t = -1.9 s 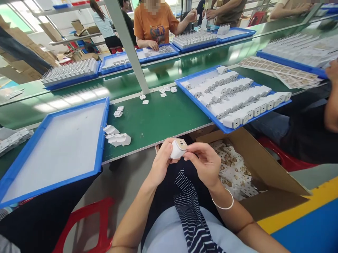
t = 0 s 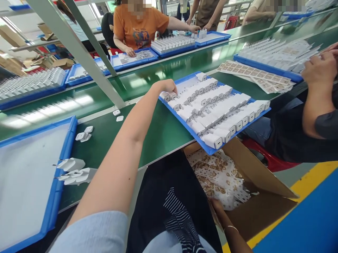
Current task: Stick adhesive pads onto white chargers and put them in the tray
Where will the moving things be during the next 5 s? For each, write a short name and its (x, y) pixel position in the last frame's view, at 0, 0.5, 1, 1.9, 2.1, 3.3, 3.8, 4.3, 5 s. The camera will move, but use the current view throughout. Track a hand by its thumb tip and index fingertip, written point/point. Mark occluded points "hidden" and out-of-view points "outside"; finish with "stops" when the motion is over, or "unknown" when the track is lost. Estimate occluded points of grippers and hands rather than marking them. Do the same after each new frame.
white charger: (86, 176) (86, 176) (98, 174) (130, 220) (146, 207) (176, 93) hidden hidden hidden
white charger: (73, 178) (73, 178) (73, 178) (73, 178) (73, 178) (73, 178) (73, 178) (91, 190) (136, 218)
left hand: (172, 93)/(177, 94) (123, 127)/(127, 121) (108, 178)/(111, 172) (140, 215)/(136, 201) (153, 202)/(156, 191) (187, 88)/(185, 85) (118, 131)/(123, 124) (91, 185)/(101, 179) (148, 218)/(146, 198)

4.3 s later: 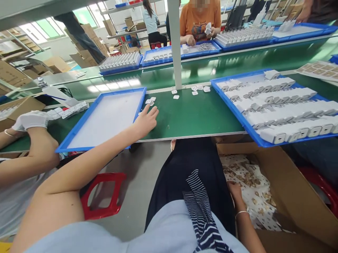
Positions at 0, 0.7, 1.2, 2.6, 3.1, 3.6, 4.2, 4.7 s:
white charger: (160, 130) (196, 147) (202, 147) (218, 148) (206, 111) stops
white charger: (143, 115) (143, 115) (143, 115) (143, 115) (143, 115) (145, 116) (185, 141) (182, 140)
left hand: (153, 128)/(158, 128) (198, 155)/(198, 145) (206, 150)/(205, 144) (223, 151)/(224, 144) (190, 111)/(195, 100) (141, 115)/(147, 116) (187, 151)/(184, 137) (184, 148)/(182, 136)
right hand: (225, 169)/(225, 166) (201, 155)/(202, 155) (213, 150)/(212, 153) (238, 142)/(237, 145) unknown

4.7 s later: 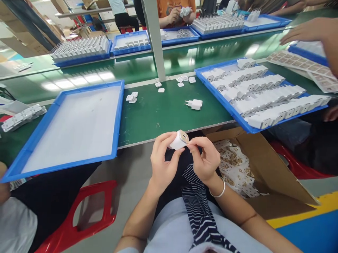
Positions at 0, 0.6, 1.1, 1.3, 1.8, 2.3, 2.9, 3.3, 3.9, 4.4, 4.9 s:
white charger: (196, 105) (196, 105) (196, 105) (196, 105) (196, 105) (196, 106) (196, 107) (162, 131) (146, 145) (157, 127) (149, 126)
white charger: (179, 140) (165, 146) (136, 122) (134, 124) (138, 126) (133, 127) (139, 130) (145, 142) (131, 150) (133, 143) (140, 134)
white square adhesive pad: (161, 90) (161, 90) (161, 90) (161, 90) (160, 92) (158, 110) (161, 110) stops
left hand: (182, 148)/(179, 137) (173, 157)/(167, 136) (147, 124)/(137, 118) (145, 126)/(137, 119) (147, 129)/(143, 121) (143, 128)/(140, 124) (152, 131)/(144, 122) (158, 143)/(153, 132) (137, 152)/(133, 141) (146, 140)/(139, 138) (155, 132)/(148, 119)
right hand: (190, 146)/(188, 148) (215, 141)/(215, 146) (196, 156)/(195, 156) (161, 105)/(160, 105) (158, 94)/(159, 92) (159, 111)/(153, 109) (193, 112)/(192, 105) (165, 139)/(160, 133) (144, 152)/(146, 140) (151, 131)/(159, 122) (153, 115)/(155, 119)

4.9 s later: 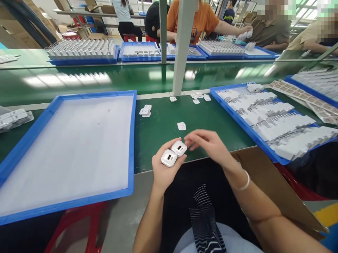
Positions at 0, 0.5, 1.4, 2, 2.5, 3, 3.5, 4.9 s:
white charger: (179, 148) (185, 151) (197, 171) (202, 176) (202, 176) (201, 178) (201, 178) (193, 171)
white charger: (169, 158) (172, 159) (192, 190) (195, 194) (194, 196) (193, 198) (191, 197) (185, 189)
white square adhesive pad: (182, 126) (183, 127) (215, 182) (213, 186) (210, 187) (207, 189) (207, 188) (197, 176)
left hand: (186, 156)/(179, 141) (190, 161)/(184, 145) (209, 184)/(207, 170) (212, 189)/(210, 171) (210, 191)/(207, 174) (209, 192)/(206, 176) (210, 192)/(205, 176) (204, 184)/(197, 169)
right hand: (186, 137)/(183, 140) (183, 133)/(183, 127) (215, 180)/(212, 172) (215, 186)/(214, 178) (209, 189)/(212, 178) (206, 194)/(211, 181) (204, 194)/(210, 179) (195, 166)/(192, 157)

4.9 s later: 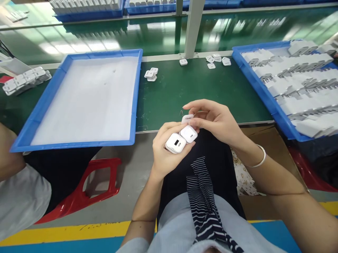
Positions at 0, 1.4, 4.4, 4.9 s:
white charger: (189, 134) (192, 133) (109, 113) (109, 113)
white charger: (175, 143) (182, 145) (98, 125) (98, 125)
white square adhesive pad: (187, 119) (185, 143) hidden hidden
left hand: (195, 143)/(189, 126) (199, 143)/(196, 130) unknown
right hand: (188, 123)/(186, 115) (189, 145)/(186, 137) (253, 62)/(260, 46) (251, 54)/(258, 41)

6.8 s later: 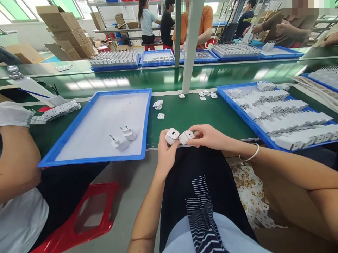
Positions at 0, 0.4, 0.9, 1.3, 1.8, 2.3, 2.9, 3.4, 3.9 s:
white charger: (172, 136) (172, 137) (161, 143) (162, 149) (161, 147) (161, 146) (180, 146) (186, 149) (184, 151)
white charger: (186, 137) (182, 132) (168, 136) (169, 141) (168, 140) (168, 138) (193, 140) (198, 143) (192, 141)
white square adhesive pad: (161, 116) (161, 116) (161, 116) (160, 117) (160, 117) (168, 120) (187, 127) (194, 131) (202, 137)
left hand: (179, 138)/(174, 134) (183, 141)/(173, 135) (174, 141)/(169, 130) (174, 146)/(168, 135) (173, 144)/(166, 135) (173, 143)/(166, 133) (204, 149)/(194, 134) (209, 150)/(199, 136) (197, 146)/(193, 134)
right hand: (185, 143)/(187, 138) (181, 141)/(184, 136) (171, 132)/(171, 132) (162, 121)/(162, 118) (162, 122)/(162, 118) unknown

